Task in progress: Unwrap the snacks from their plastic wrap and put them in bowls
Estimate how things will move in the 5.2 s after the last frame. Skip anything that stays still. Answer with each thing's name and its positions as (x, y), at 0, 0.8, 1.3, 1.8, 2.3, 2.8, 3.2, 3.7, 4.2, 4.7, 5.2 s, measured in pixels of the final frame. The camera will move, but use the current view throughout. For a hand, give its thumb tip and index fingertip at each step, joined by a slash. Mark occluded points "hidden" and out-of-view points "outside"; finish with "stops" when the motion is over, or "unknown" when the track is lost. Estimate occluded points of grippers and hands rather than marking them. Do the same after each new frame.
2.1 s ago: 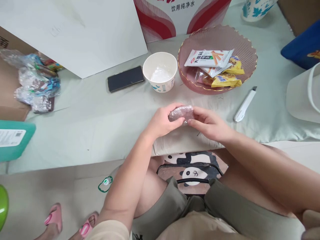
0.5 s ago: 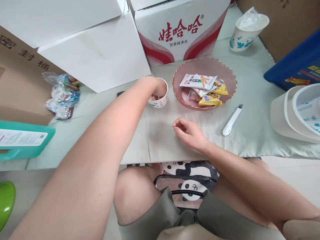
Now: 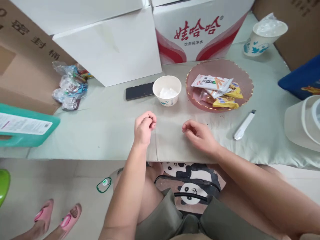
brown snack pack with green edges: hidden (55, 90) (65, 98) (74, 107) (71, 105) (71, 105) (71, 105) (71, 105) (80, 113) (98, 116) (116, 118)
clear plastic wrap sheet: hidden (53, 88) (63, 97) (72, 106) (69, 104) (69, 104) (69, 104) (69, 104) (78, 113) (97, 115) (116, 117)
wrapped dark flat snack: (71, 103) (71, 103) (71, 103) (87, 119) (82, 129) stops
wrapped blue and brown snack: (59, 95) (59, 95) (68, 103) (77, 111) stops
blue snack packet: (81, 91) (81, 91) (81, 91) (98, 106) (91, 113) stops
wrapped pale blue packet: (69, 71) (69, 71) (69, 71) (69, 71) (70, 76) (73, 89) (73, 102) stops
wrapped red and yellow snack sticks: (85, 75) (85, 75) (85, 75) (85, 75) (85, 75) (85, 75) (85, 75) (85, 75) (90, 85) (95, 94) (95, 94)
wrapped light green snack packet: hidden (87, 66) (87, 66) (87, 66) (87, 66) (87, 66) (88, 71) (88, 78) (88, 83) (88, 88) (88, 88)
left hand: (153, 120)/(153, 124) (101, 119)/(103, 120) (98, 115)/(100, 121) (92, 122)/(92, 123) (90, 120)/(91, 120) (87, 120)/(88, 120) (87, 124)/(88, 124) (92, 118)/(92, 118) (76, 117)/(81, 123) (96, 116)/(92, 118) (120, 121)/(112, 116)
right hand: (187, 133)/(184, 131) (89, 100)/(88, 95) unknown

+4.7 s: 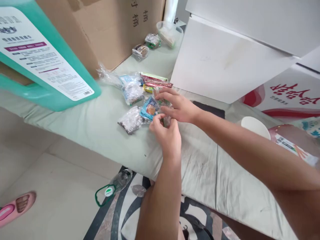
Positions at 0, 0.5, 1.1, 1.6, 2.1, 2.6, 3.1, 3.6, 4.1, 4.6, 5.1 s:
white utility knife: hidden outside outside outside (315, 192) (288, 195) (273, 197) (304, 200) (310, 208) stops
brown snack pack with green edges: (165, 115) (188, 129) (256, 157) (276, 175) (275, 183) (260, 174) (259, 161) (268, 178) (267, 188) (282, 192) (282, 201)
clear plastic wrap sheet: (166, 113) (191, 129) (259, 158) (280, 176) (278, 184) (263, 175) (262, 162) (273, 181) (271, 195) (291, 201) (287, 196)
left hand: (172, 117)/(166, 116) (199, 138)/(188, 125) (285, 174)/(255, 146) (292, 179)/(265, 165) (271, 195)/(265, 170) (273, 169)/(253, 166) (284, 163)/(252, 153) (277, 185)/(264, 173) (261, 171)/(255, 165) (268, 180)/(266, 182) (302, 178)/(272, 165)
right hand: (162, 107)/(153, 103) (260, 177)/(257, 168) (308, 200)/(310, 192) outside (287, 187)/(297, 199) (291, 198)/(271, 202) (281, 203)/(273, 214) (297, 201)/(294, 188) (286, 211)/(272, 210) (309, 222)/(310, 223) (282, 210)/(291, 192)

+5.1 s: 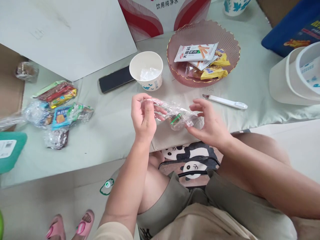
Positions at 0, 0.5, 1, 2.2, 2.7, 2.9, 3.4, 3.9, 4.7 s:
brown snack pack with green edges: (178, 121) (167, 118) (173, 109) (174, 112) (179, 111) (175, 113) (180, 114) (179, 112) (203, 107)
clear plastic wrap sheet: (178, 114) (160, 108) (168, 99) (183, 126) (179, 114) (165, 125) (157, 110) (162, 122) (180, 120)
left hand: (150, 99)/(151, 99) (120, 98)/(125, 96) (138, 94)/(138, 103) (182, 124)/(176, 131) (161, 112)/(163, 118) (143, 122)/(143, 128) (167, 121)/(167, 123) (164, 152)/(160, 157) (181, 128)/(179, 111)
right hand: (188, 125)/(190, 105) (199, 96)/(200, 98) (184, 110)/(187, 97) (199, 141)/(194, 144) (199, 132)/(193, 134) (179, 120)/(171, 112) (180, 119)/(179, 117) (176, 124)/(173, 109) (199, 114)/(201, 98)

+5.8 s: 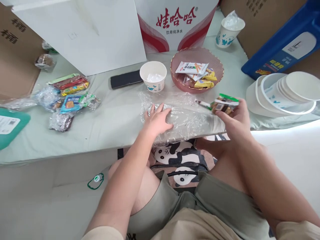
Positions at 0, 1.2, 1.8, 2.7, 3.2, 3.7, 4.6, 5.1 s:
brown snack pack with green edges: (225, 105) (179, 77) stops
clear plastic wrap sheet: (180, 119) (178, 123) (185, 117) (184, 114) (185, 115) (181, 111) (171, 109) (173, 109)
left hand: (171, 125)/(171, 110) (165, 134)/(172, 118) (161, 102)/(156, 97) (154, 99)/(153, 97) (158, 103)/(154, 103) (160, 104)/(156, 95) (158, 108)/(153, 93) (159, 104)/(154, 103)
right hand: (215, 111)/(226, 102) (199, 109)/(196, 101) (217, 110)/(230, 90) (223, 95)/(221, 97) (212, 104)/(215, 109) (210, 105)/(209, 103) (186, 107)/(182, 102) (200, 112)/(204, 111)

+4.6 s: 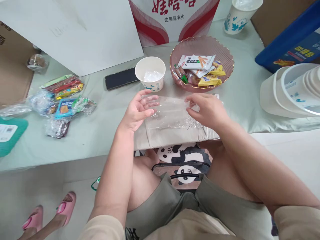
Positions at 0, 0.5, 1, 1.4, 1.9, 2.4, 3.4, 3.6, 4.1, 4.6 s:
clear plastic wrap sheet: (171, 113) (174, 112) (176, 125) (180, 99) (174, 108) (175, 121) (180, 117) (179, 119) (180, 115) (200, 93)
left hand: (156, 112)/(151, 94) (157, 107)/(152, 105) (167, 120)/(163, 118) (151, 94)/(164, 98) (170, 106)/(170, 105) (162, 103)/(167, 112) (162, 105)/(166, 111) (172, 119)/(168, 115) (185, 121)/(182, 111) (175, 113)/(172, 106)
right hand: (189, 109)/(184, 104) (205, 115)/(209, 114) (181, 128)/(179, 114) (183, 103)/(191, 105) (179, 110)/(179, 116) (191, 105)/(188, 110) (198, 110)/(189, 116) (192, 112)/(191, 115) (181, 118)/(176, 115) (201, 98)/(203, 96)

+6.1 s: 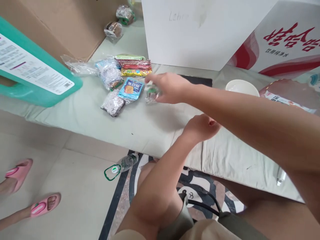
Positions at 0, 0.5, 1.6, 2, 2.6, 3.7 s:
white utility knife: (281, 177) (281, 177) outside outside (265, 154) (300, 166)
small wrapped green and brown snack: (153, 93) (252, 147) (243, 133) (240, 132) (241, 133) (240, 130)
right hand: (157, 98)/(148, 87) (257, 146)/(252, 139) outside outside/(305, 156) (265, 150)/(268, 151) (299, 148)/(295, 152)

